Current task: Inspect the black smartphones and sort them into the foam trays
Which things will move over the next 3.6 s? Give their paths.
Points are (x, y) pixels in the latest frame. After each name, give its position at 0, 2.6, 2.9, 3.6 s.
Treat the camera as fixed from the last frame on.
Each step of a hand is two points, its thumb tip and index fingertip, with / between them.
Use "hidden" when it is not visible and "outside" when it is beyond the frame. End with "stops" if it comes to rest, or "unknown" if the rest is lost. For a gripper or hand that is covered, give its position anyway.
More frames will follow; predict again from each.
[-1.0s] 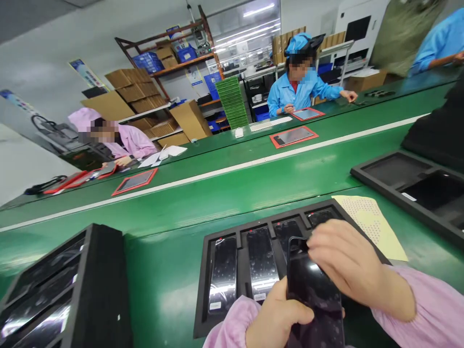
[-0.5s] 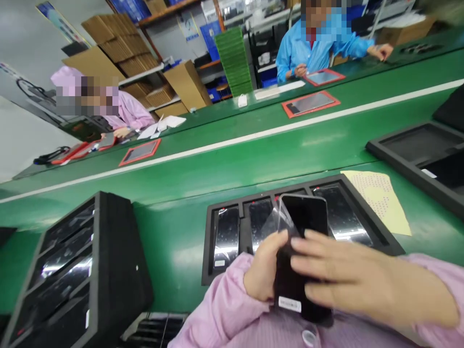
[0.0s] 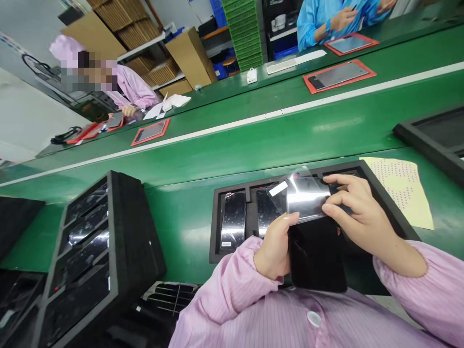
black smartphone with screen film: (314, 234) (453, 122) stops
black smartphone: (233, 220) (217, 220) (234, 222) (227, 214)
black smartphone: (269, 213) (269, 213) (269, 213) (252, 217)
black smartphone: (307, 208) (307, 208) (307, 208) (335, 208)
black smartphone: hidden (367, 182) (354, 204) hidden
left hand: (303, 215)/(313, 213) (214, 216)/(212, 202) (223, 219)/(219, 206) (247, 209)/(239, 190)
right hand: (325, 202)/(327, 212) (368, 188)/(367, 176) (362, 190)/(357, 181) (333, 192)/(329, 179)

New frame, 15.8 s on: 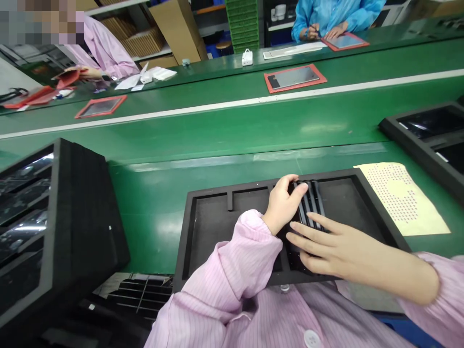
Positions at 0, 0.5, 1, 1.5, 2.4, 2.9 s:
stack of four black smartphones: (307, 217) (347, 234) (336, 274) (339, 275) (346, 291) (345, 289)
left hand: (304, 184)/(301, 180) (347, 281)/(316, 208) (316, 266)/(307, 240) (324, 272)/(315, 233) (326, 286)/(321, 254) (323, 282)/(324, 253)
right hand: (319, 254)/(299, 262) (352, 259)/(352, 225) (350, 324)/(345, 267) (359, 332)/(343, 261) outside/(358, 290) outside/(356, 290)

